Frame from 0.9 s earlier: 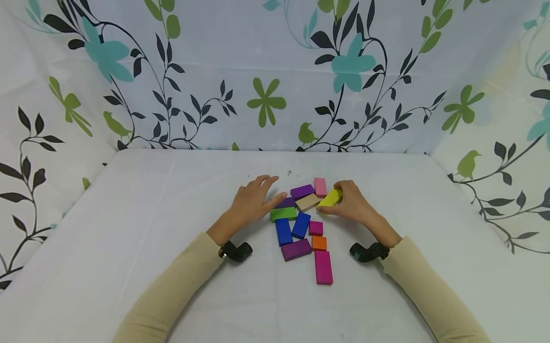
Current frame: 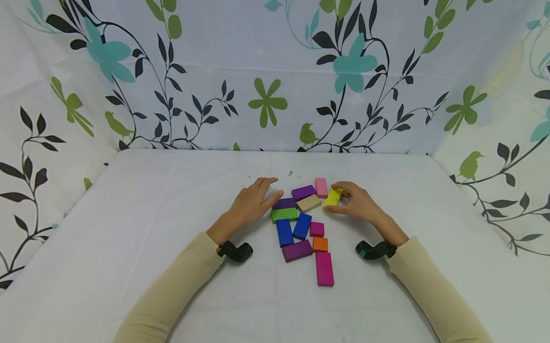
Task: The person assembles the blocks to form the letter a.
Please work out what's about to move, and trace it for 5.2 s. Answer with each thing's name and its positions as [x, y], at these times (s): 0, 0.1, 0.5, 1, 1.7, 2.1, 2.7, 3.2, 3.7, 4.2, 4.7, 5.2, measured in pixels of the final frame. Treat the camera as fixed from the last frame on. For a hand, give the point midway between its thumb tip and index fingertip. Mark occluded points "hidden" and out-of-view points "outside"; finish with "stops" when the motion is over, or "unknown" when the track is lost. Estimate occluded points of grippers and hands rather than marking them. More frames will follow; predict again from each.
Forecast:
left hand: [276, 186] [275, 186] [275, 187] [279, 189] [289, 186] [297, 183] [305, 184] [312, 183] [318, 184] [317, 185] [324, 188] [324, 189]

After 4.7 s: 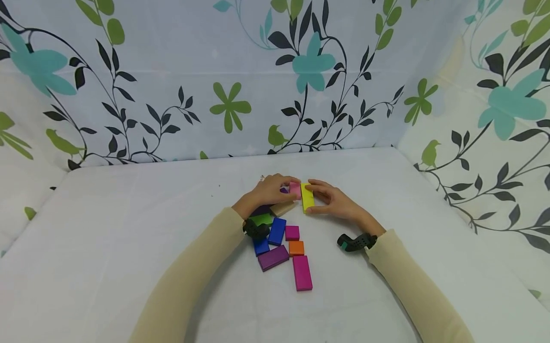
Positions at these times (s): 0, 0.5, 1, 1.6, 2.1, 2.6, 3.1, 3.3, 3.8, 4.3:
light pink block: [295, 191] [295, 189] [292, 185] stops
violet block: [284, 190] [284, 190] [284, 190] [284, 190] [284, 190] [284, 190] [284, 190] [284, 190] [284, 190] [271, 192]
left hand: [295, 189] [296, 190] [289, 187] [282, 186] [278, 183] [279, 182] [279, 182] [279, 182] [274, 182] [267, 188]

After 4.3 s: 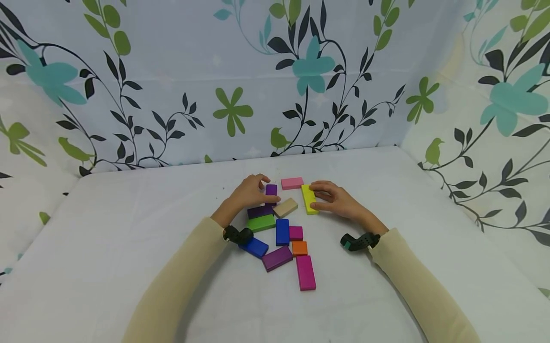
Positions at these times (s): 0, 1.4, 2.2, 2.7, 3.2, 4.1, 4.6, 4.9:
left hand: [270, 190] [266, 191] [265, 191] [264, 190] [265, 191] [287, 209] [294, 224] [292, 235]

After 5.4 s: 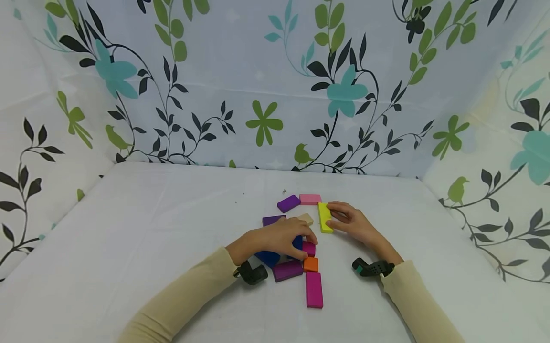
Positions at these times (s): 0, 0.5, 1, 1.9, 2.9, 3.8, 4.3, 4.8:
small magenta square block: [308, 249] [309, 248] [310, 248] [320, 242] [330, 236] stops
left hand: [306, 251] [308, 248] [309, 248] [319, 243] [327, 236] [322, 240] [319, 238] [320, 236]

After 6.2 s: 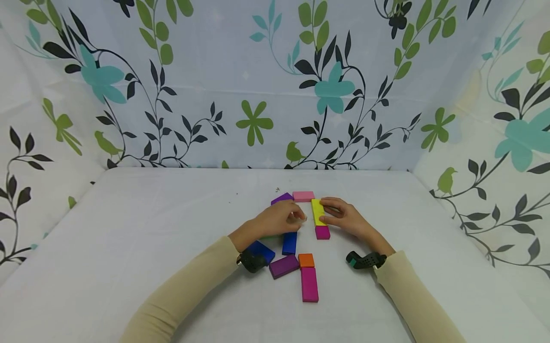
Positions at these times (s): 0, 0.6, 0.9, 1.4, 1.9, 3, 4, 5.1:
natural wood block: [297, 218] [297, 219] [297, 221] [298, 225] [301, 228] [306, 231] stops
left hand: [298, 223] [293, 220] [291, 221] [292, 225] [294, 229] [298, 231] [289, 228] [273, 234]

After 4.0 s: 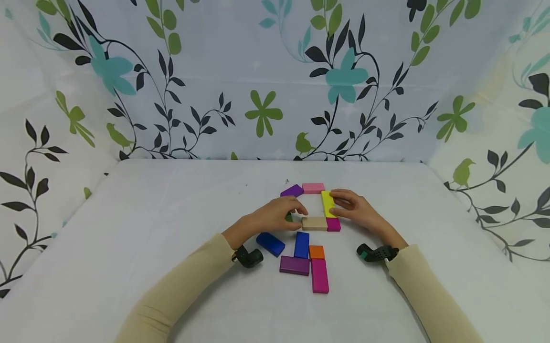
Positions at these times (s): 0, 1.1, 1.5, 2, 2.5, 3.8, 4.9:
green block: [288, 218] [280, 226] [280, 229] [285, 227] stops
left hand: [299, 221] [283, 226] [281, 229] [284, 230] [286, 228] [275, 215] [271, 213]

